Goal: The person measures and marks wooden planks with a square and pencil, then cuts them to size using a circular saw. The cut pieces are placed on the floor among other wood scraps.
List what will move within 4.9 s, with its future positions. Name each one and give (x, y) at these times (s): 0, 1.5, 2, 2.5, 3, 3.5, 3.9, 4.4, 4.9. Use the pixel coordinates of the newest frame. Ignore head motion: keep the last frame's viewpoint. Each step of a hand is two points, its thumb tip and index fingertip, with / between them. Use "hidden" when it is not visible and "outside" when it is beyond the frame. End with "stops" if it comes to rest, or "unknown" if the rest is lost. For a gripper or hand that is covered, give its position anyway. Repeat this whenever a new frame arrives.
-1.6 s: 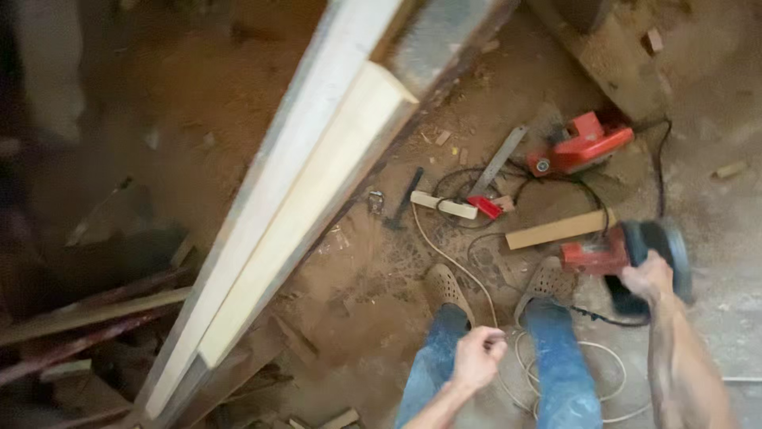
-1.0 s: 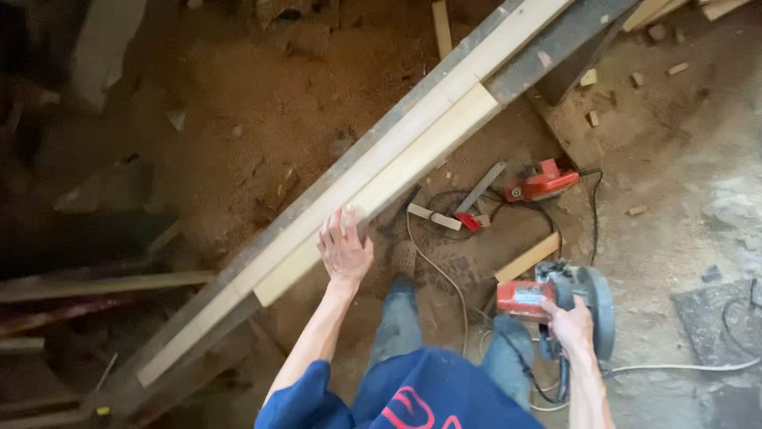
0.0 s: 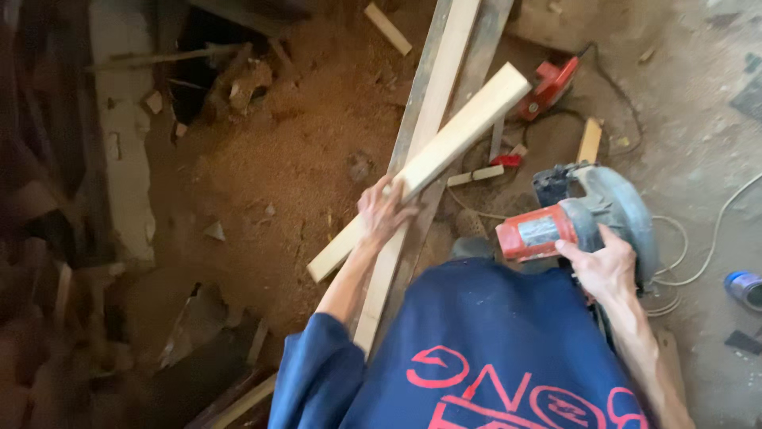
red and grey circular saw: (583, 232) (555, 161) (562, 161) (555, 162) (557, 158) (558, 154) (554, 151) (551, 151) (555, 162)
short pale yellow plank: (419, 170) (405, 182) (409, 187) (409, 191) (410, 192) (410, 194) (417, 195) (417, 203) (371, 221)
left hand: (415, 212)/(399, 179) (452, 185)/(438, 149) (443, 185)/(429, 153) (444, 186)/(433, 155) (441, 192)/(435, 157) (442, 194)/(434, 163) (458, 198)/(455, 177) (473, 190)/(467, 169) (434, 204)/(429, 172)
right hand: (559, 243)/(576, 229) (481, 229)/(490, 190) (486, 230)/(494, 191) (484, 227)/(488, 192) (484, 225)/(488, 190) (481, 225)/(491, 182) (478, 221)/(483, 187) (476, 214)/(484, 177) (517, 212)/(526, 181)

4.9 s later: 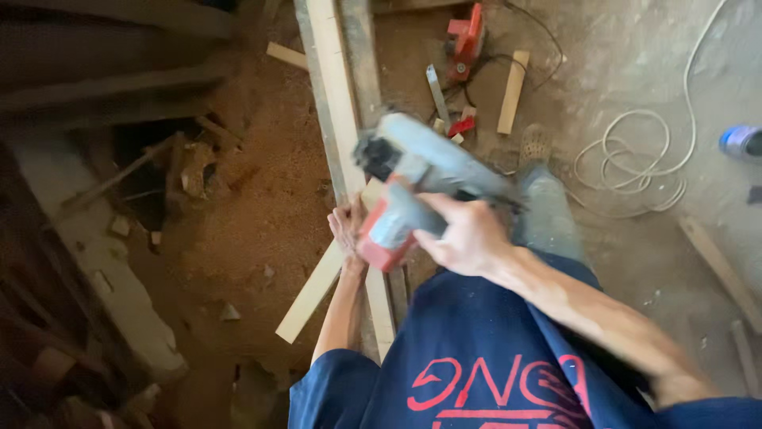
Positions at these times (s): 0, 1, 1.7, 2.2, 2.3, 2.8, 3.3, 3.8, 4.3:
red and grey circular saw: (423, 185) outside outside stops
short pale yellow plank: (336, 256) (489, 198) (531, 168) (531, 159) (554, 187) (760, 277) outside outside outside
left hand: (382, 222)/(364, 196) (468, 113)/(485, 125) (500, 103)/(501, 117) (526, 171)/(508, 166) (561, 197)/(542, 192) outside outside outside outside
right hand: (418, 235)/(418, 200) (577, 49)/(578, 23) (575, 60)/(561, 52) (485, 118)/(498, 139) (525, 173)/(530, 183) outside outside outside outside

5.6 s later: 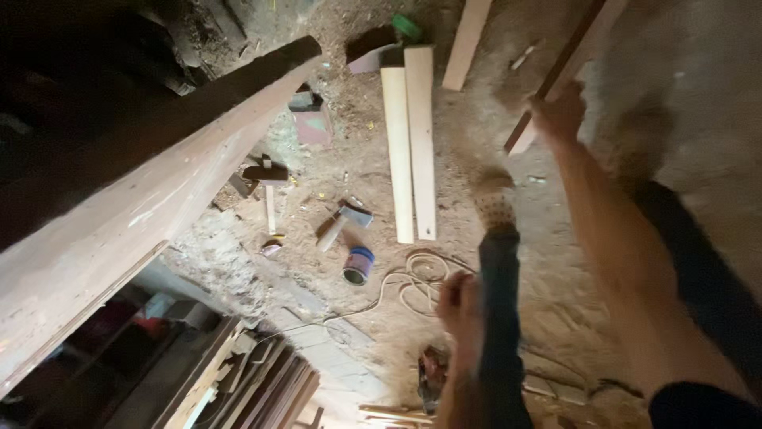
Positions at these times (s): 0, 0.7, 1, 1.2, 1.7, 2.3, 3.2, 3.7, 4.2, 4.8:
pinkish plank with a splintered end: (571, 66) outside outside outside outside outside outside outside outside outside
left hand: (468, 280)/(468, 276) outside outside outside outside outside outside outside outside outside
right hand: (528, 94)/(579, 74) outside outside outside outside outside outside outside outside outside

